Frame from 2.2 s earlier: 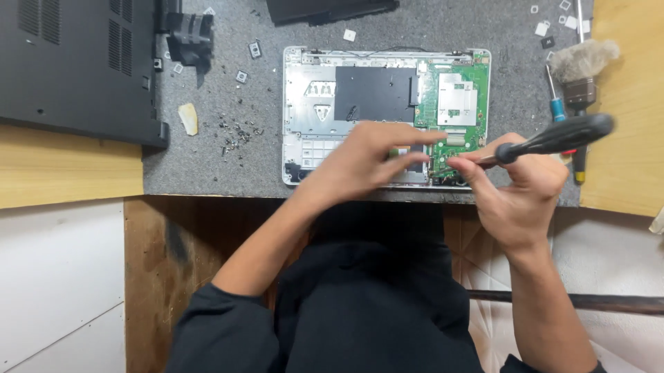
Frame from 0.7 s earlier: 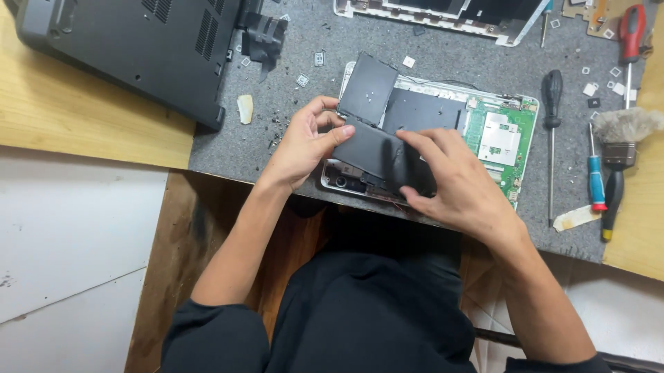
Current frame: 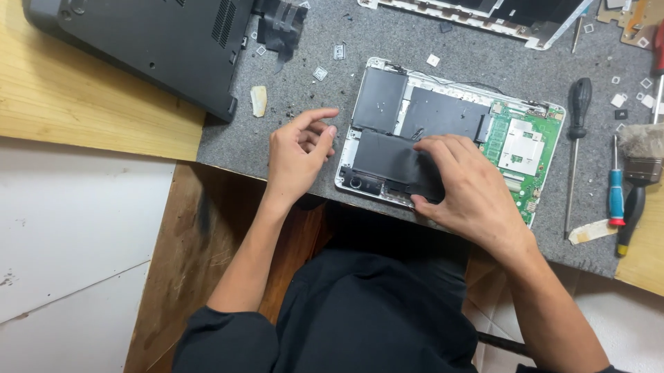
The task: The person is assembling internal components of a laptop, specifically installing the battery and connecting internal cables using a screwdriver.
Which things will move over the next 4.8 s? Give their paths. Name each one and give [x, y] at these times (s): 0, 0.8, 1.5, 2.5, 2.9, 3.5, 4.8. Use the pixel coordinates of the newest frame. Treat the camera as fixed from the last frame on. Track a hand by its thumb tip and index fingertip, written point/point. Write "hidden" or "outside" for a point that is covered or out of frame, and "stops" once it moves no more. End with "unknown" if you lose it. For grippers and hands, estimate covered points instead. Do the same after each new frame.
black L-shaped laptop battery: [387, 147] [385, 145] [385, 141] [390, 149] [391, 151] [396, 152] [418, 150]
left hand: [333, 129]/[338, 114] [314, 124]/[321, 117] [316, 130]/[326, 123] [317, 132]/[329, 126] [332, 141]/[340, 132] [388, 191]/[394, 181] [471, 212]/[484, 195]
right hand: [416, 197]/[416, 149] [410, 195]/[409, 146] [413, 188]/[418, 160] [420, 197]/[440, 186] [416, 201]/[432, 185] [413, 200]/[419, 183] [503, 215]/[515, 201]

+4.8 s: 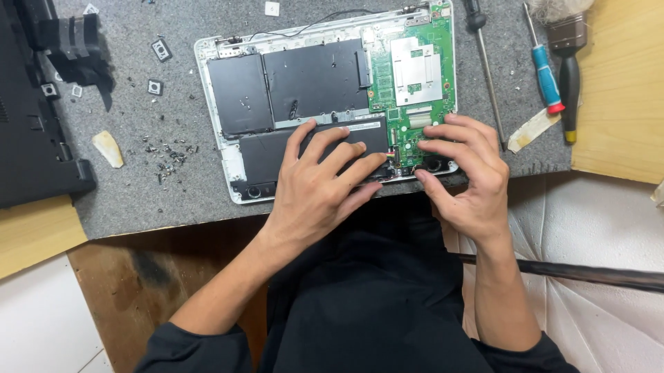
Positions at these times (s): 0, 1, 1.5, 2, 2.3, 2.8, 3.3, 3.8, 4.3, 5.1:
black-handled long screwdriver: [479, 37] [479, 37] [603, 93] [551, 179] [542, 175] [516, 172] [499, 180] [499, 191] [505, 165] [508, 171]
black L-shaped laptop battery: [278, 143] [277, 142] [274, 142] [276, 142] [277, 142] [277, 141] [298, 141] [294, 142] [296, 141] [278, 142]
left hand: [379, 177]/[382, 154] [386, 182]/[373, 184] [384, 177]/[374, 179] [385, 174]/[381, 175] [386, 172]/[380, 174] [384, 177]/[381, 171] [296, 158]/[307, 126] [299, 150]/[311, 134] [296, 141]/[316, 132] [408, 183]/[405, 173]
right hand: [416, 165]/[422, 144] [532, 88]/[549, 75] [485, 133]/[489, 131] [441, 169]/[444, 170] [435, 168]/[438, 168] [416, 169]/[412, 166] [414, 172]/[414, 172] [414, 171]/[414, 174] [413, 165]/[416, 169] [399, 164]/[419, 182]

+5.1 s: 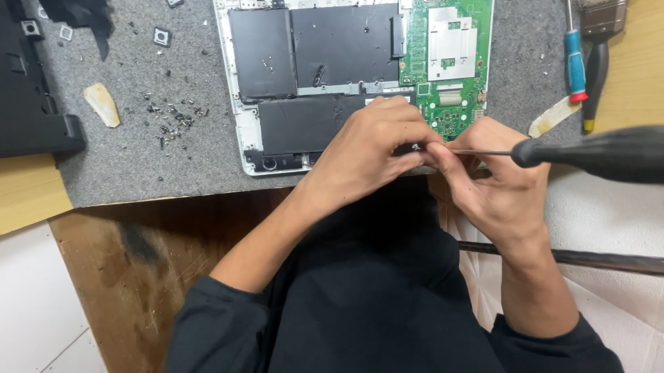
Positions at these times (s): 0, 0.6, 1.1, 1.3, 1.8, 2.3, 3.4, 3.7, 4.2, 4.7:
black-handled long screwdriver: [555, 152] [550, 201] [565, 159] [566, 109] [563, 121] [546, 188] [534, 153] [544, 158] [534, 89] [530, 41]
black L-shaped laptop battery: [299, 110] [299, 110] [299, 110] [299, 110] [321, 112] [305, 113] stops
left hand: [438, 163]/[436, 152] [448, 168]/[463, 142] [438, 155]/[448, 165] [413, 136]/[433, 130] [314, 187]/[346, 124] [319, 183]/[337, 134] [112, 155]/[91, 132] [128, 125]/[126, 110] [141, 168]/[140, 162] [174, 166]/[165, 170]
right hand: [433, 142]/[451, 162] [424, 161]/[456, 166] [449, 151]/[445, 152] [438, 136]/[465, 146] [448, 129]/[473, 144] [436, 170]/[468, 178] [435, 147]/[472, 165] [454, 124]/[474, 172] [565, 90]/[542, 100] [558, 88]/[539, 95]

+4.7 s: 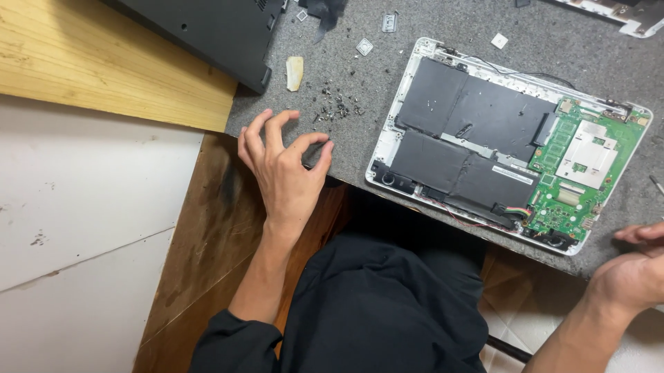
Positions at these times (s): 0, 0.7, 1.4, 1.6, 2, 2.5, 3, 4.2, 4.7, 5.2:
black-handled long screwdriver: [658, 186] [661, 201] outside outside outside [650, 282] [630, 348] [643, 320] [656, 305] [654, 303]
tiny screw: [329, 140] [403, 185] [419, 116] [417, 132] [411, 140] hidden hidden hidden hidden hidden
tiny screw: hidden hidden hidden hidden hidden hidden hidden [384, 91] [444, 90] [412, 101]
left hand: [328, 144]/[324, 143] [400, 183]/[397, 183] [414, 120]/[415, 121] [415, 132]/[415, 132] [408, 138]/[410, 142] [319, 147]/[317, 152] [330, 133]/[330, 125] [381, 90]/[372, 94] [440, 90]/[440, 85] [413, 100]/[412, 98]
right hand: outside/[646, 236] outside outside outside/[663, 225] outside/[658, 222] [649, 234]/[629, 227] [650, 244]/[624, 232] outside/[642, 229] outside/[656, 225] outside/[654, 224]

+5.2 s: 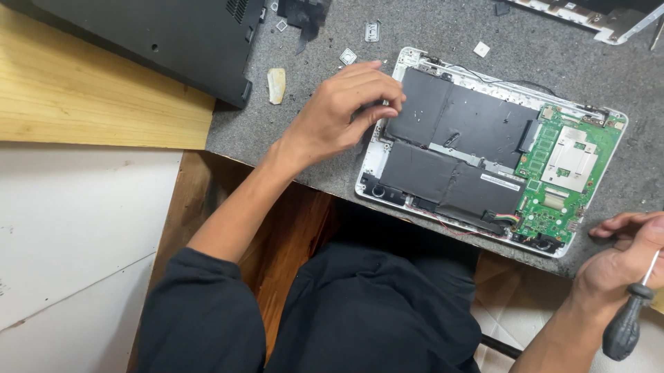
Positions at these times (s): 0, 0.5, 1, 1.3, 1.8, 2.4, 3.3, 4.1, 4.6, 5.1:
black-handled long screwdriver: [637, 297] [635, 295] [628, 289] [631, 285] [629, 287] [570, 289] [384, 221] [385, 219] [420, 199] [426, 183]
tiny screw: [398, 112] [389, 131] [394, 115] [388, 82] [388, 98] [379, 91] [399, 73] [453, 57] [442, 83] [434, 77]
left hand: [399, 111]/[398, 110] [388, 132]/[384, 127] [391, 115]/[387, 108] [388, 86]/[385, 83] [386, 97]/[378, 95] [376, 90]/[376, 88] [398, 70]/[393, 71] [449, 55]/[443, 57] [439, 83]/[439, 79] [430, 80]/[435, 76]
right hand: [661, 222]/[633, 221] [661, 220]/[630, 221] [652, 215]/[626, 218] [654, 214]/[630, 218] [651, 215]/[628, 217] [593, 206]/[578, 203] [388, 168]/[401, 177] [393, 176]/[402, 181] [418, 146]/[432, 155] [420, 140]/[440, 144]

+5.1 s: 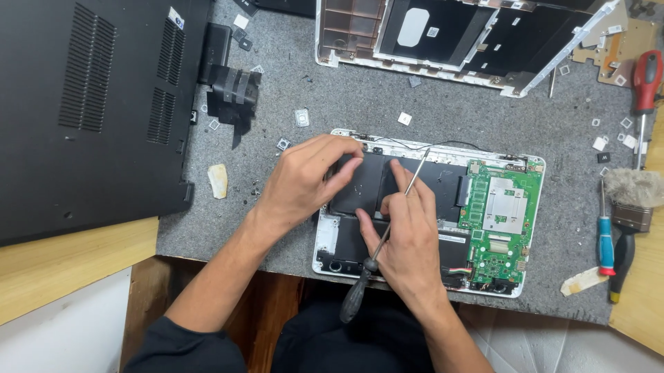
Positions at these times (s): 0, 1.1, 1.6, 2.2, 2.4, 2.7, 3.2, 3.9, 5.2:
black-handled long screwdriver: [376, 256] [389, 265] [384, 272] [403, 271] [410, 277] [413, 277] [398, 264] [401, 263] [402, 260]
black L-shaped laptop battery: [371, 220] [376, 215] [380, 217] [388, 216] [388, 219] [388, 219] [383, 220] stops
open white laptop chassis with green motherboard: [430, 212] [435, 210] [439, 216] [450, 220] stops
tiny screw: [362, 159] [367, 208] [375, 211] [384, 210] [384, 213] [380, 215] [373, 194] [357, 183] [347, 177]
left hand: [359, 161]/[362, 157] [370, 206]/[366, 205] [373, 208]/[370, 206] [382, 209]/[379, 204] [383, 211]/[379, 207] [379, 219]/[377, 213] [370, 196]/[366, 190] [352, 182]/[352, 180] [343, 179]/[343, 178]
right hand: [363, 212]/[382, 216] [369, 213]/[392, 226] [367, 220]/[386, 228] [377, 223]/[396, 230] [379, 229]/[402, 238] [379, 230]/[402, 241] [382, 217]/[399, 227] [397, 212]/[409, 226] [388, 220]/[403, 232]

